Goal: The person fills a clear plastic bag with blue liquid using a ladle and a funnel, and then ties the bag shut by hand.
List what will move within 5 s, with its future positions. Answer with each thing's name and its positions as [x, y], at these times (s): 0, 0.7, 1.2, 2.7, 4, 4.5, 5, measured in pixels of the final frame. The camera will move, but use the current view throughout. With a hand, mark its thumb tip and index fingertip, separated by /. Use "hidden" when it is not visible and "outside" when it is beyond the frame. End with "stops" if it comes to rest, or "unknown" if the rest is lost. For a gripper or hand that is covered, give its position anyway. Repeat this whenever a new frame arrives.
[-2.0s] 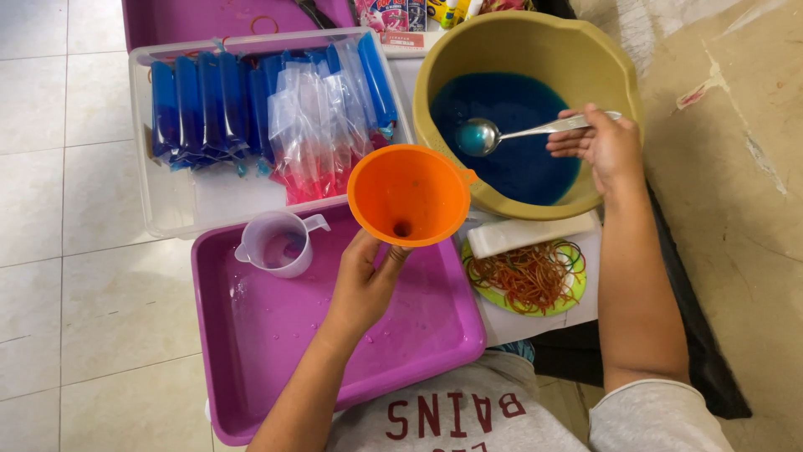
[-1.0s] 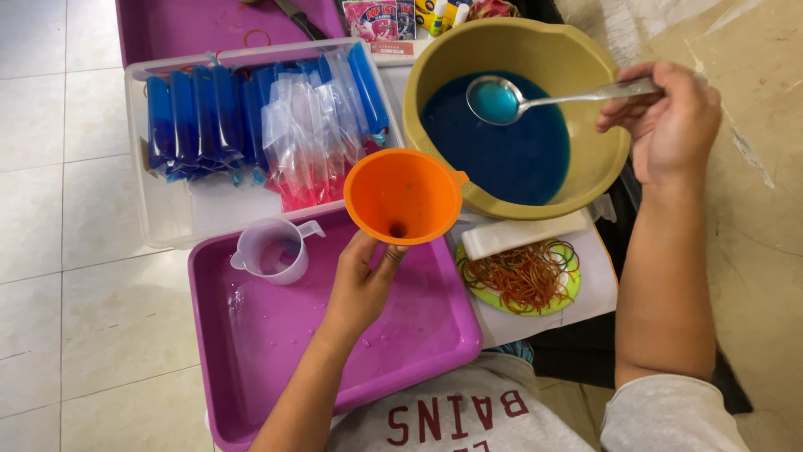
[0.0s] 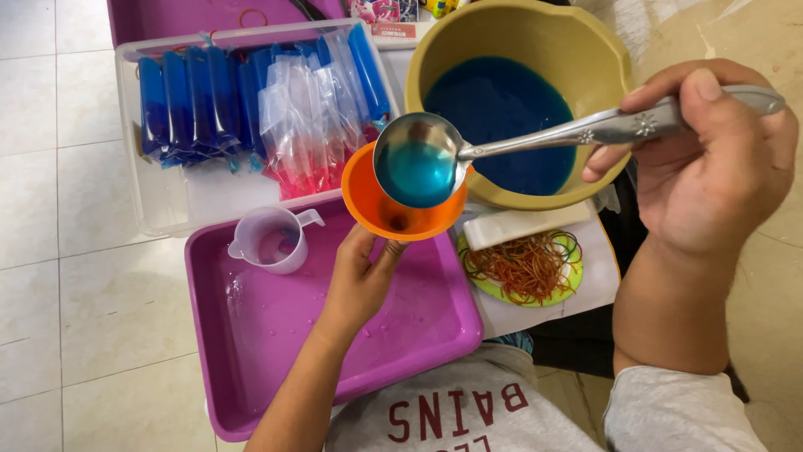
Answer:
metal ladle: [533, 141] [534, 145] [542, 159] [518, 115] [543, 101] [541, 135] [545, 133]
orange funnel: [399, 207] [402, 207] [406, 200] [398, 188] [405, 193] [401, 212] [404, 205]
right hand: [693, 90]/[651, 117] [695, 100]/[647, 123] [727, 169]/[674, 175] [556, 89]/[533, 99] [680, 24]/[624, 53] [693, 63]/[645, 100] [706, 70]/[652, 108]

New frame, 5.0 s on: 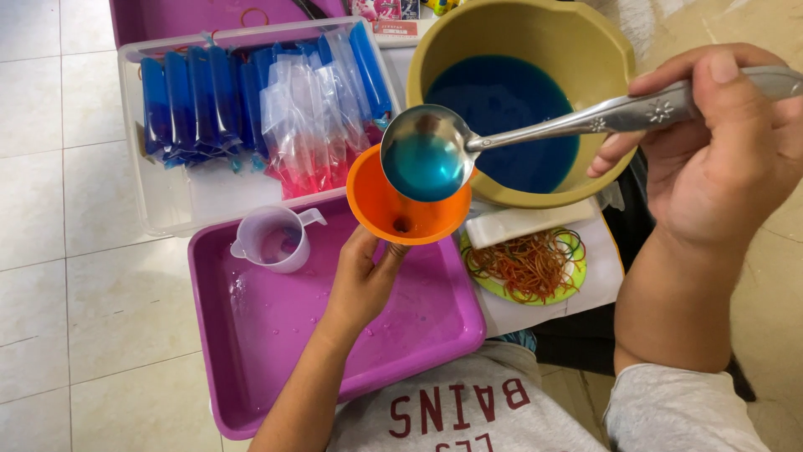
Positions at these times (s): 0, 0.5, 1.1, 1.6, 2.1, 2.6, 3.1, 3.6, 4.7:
metal ladle: [546, 129] [548, 138] [552, 141] [560, 143] [538, 100] [535, 83] [532, 98] [557, 88] [515, 101]
right hand: [711, 64]/[655, 103] [710, 81]/[659, 115] [716, 98]/[672, 121] [769, 149]/[694, 153] [680, 64]/[631, 78] [573, 56]/[556, 65] [550, 80]/[545, 82] [569, 82]/[567, 85] [546, 85]/[531, 87]

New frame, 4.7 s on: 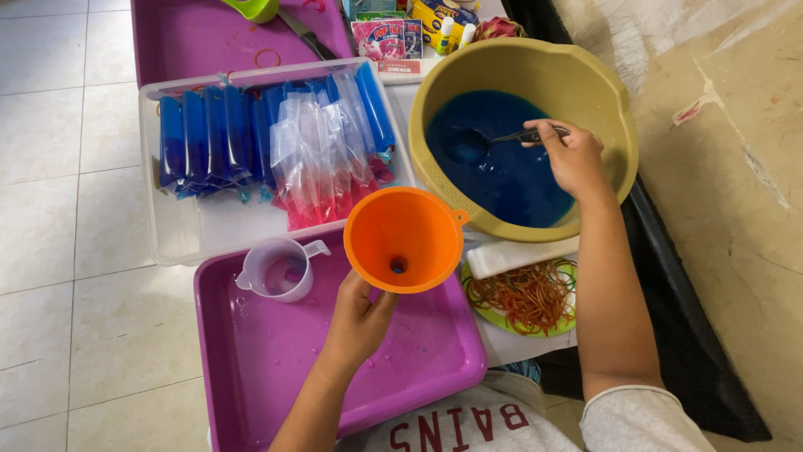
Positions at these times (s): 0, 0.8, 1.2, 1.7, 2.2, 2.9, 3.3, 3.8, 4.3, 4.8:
metal ladle: [509, 138] [512, 146] [520, 141] [520, 146] [519, 146] [520, 145] [516, 150] [545, 137] [558, 137] [582, 104]
orange funnel: [404, 240] [402, 239] [401, 238] [400, 238] [396, 239] [397, 237] [397, 236] [398, 234] [400, 230] [398, 220]
right hand: [539, 124]/[524, 125] [567, 119]/[541, 126] [579, 113]/[554, 122] [581, 112]/[557, 126] [581, 112]/[558, 128] [581, 111]/[559, 125] [563, 116]/[543, 129] [614, 108]/[592, 121] [638, 108]/[616, 119] [686, 53]/[669, 75]

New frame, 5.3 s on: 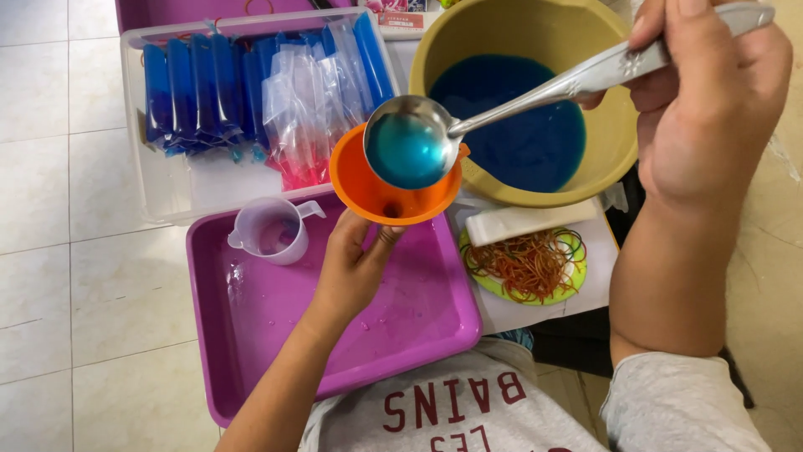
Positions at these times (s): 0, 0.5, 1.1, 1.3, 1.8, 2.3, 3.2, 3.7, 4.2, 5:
metal ladle: [521, 103] [518, 111] [531, 116] [530, 118] [529, 115] [535, 99] [543, 98] [548, 100] [553, 68] [287, 222]
orange funnel: [391, 191] [396, 197] [408, 203] [396, 202] [387, 194] [389, 182] [386, 244] [388, 240] [397, 249] [406, 263]
left hand: [402, 220]/[407, 224] [404, 223]/[413, 218] [407, 230]/[417, 226] [404, 232]/[412, 233] [401, 229]/[401, 242] [399, 232]/[401, 243] [379, 283]/[387, 285] [383, 278]/[392, 279] [380, 287]/[391, 289] [391, 293]/[404, 291]
right hand: outside/[643, 50] [689, 10]/[646, 56] [700, 14]/[651, 65] [702, 16]/[662, 66] [780, 39]/[704, 71] [714, 1]/[665, 52] [585, 100]/[573, 98] [585, 125]/[578, 110] [604, 105]/[588, 91] [291, 201]/[288, 196]

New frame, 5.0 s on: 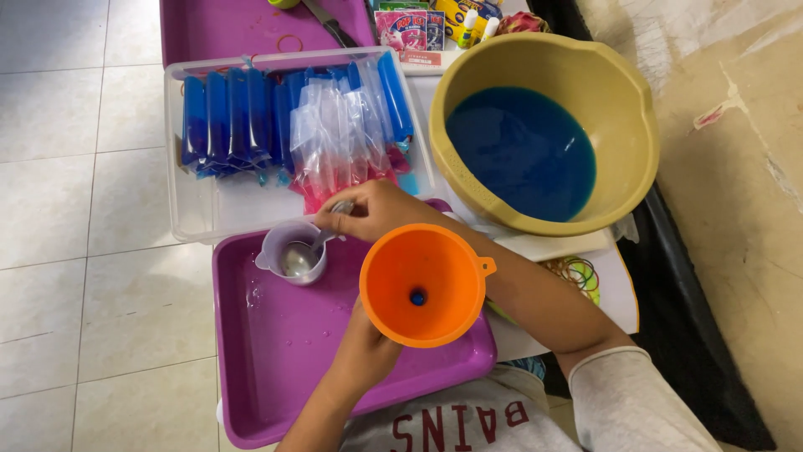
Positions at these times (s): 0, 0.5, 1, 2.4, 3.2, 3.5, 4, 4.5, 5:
metal ladle: [315, 242] [334, 216] stops
orange funnel: [423, 285] [425, 278] [462, 280] [286, 241] stops
narrow clear plastic bag: hidden hidden [401, 309] [432, 291] [451, 270] [457, 269] [488, 256] [543, 223] [554, 231]
left hand: [408, 315]/[421, 313] [405, 307]/[421, 302] [429, 297]/[440, 297] [431, 298]/[447, 271] [459, 259]/[483, 214] [462, 265]/[484, 221] [475, 298]/[463, 213] [534, 299]/[537, 275] [559, 304]/[565, 295]
right hand: [317, 223]/[313, 218] [485, 261]/[459, 219] [514, 322]/[484, 313] [352, 239]/[331, 223] [467, 261]/[468, 249] [469, 255]/[472, 251] [513, 222]/[521, 229] [575, 150]/[578, 156] [572, 141]/[571, 144]

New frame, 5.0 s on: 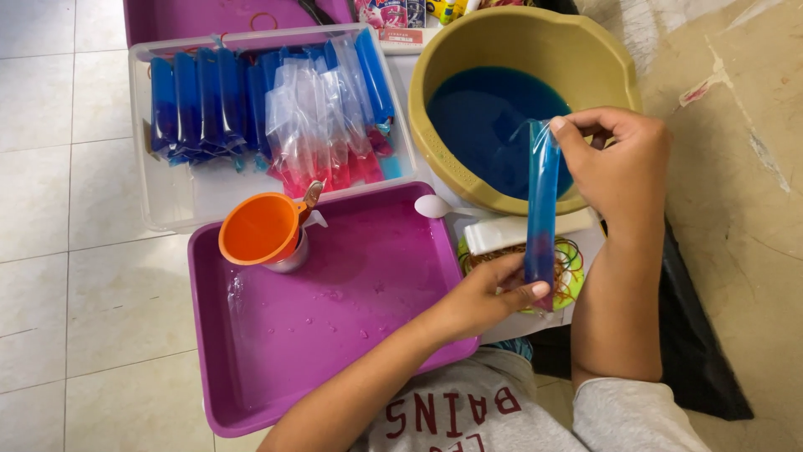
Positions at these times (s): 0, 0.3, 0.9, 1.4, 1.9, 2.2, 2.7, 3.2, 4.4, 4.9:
narrow clear plastic bag: [541, 213] [544, 213] [510, 213] [430, 259] [423, 262] [416, 269] [411, 275] [409, 288] [414, 271] [413, 279]
left hand: [546, 288]/[552, 279] [550, 288]/[555, 280] [495, 259]/[479, 200] [431, 242]/[431, 232] [418, 253]/[423, 250] [411, 259]/[414, 254] [415, 267]/[414, 255] [425, 275]/[392, 211] [416, 278]/[391, 225] [419, 273]/[431, 233]
right hand: [558, 120]/[557, 123] [563, 117]/[565, 123] [546, 180]/[558, 178] [444, 236]/[451, 234] [421, 271]/[429, 243] [423, 265]/[428, 259] [416, 265]/[419, 264] [412, 278]/[415, 268] [406, 282]/[410, 264] [421, 270]/[427, 259]

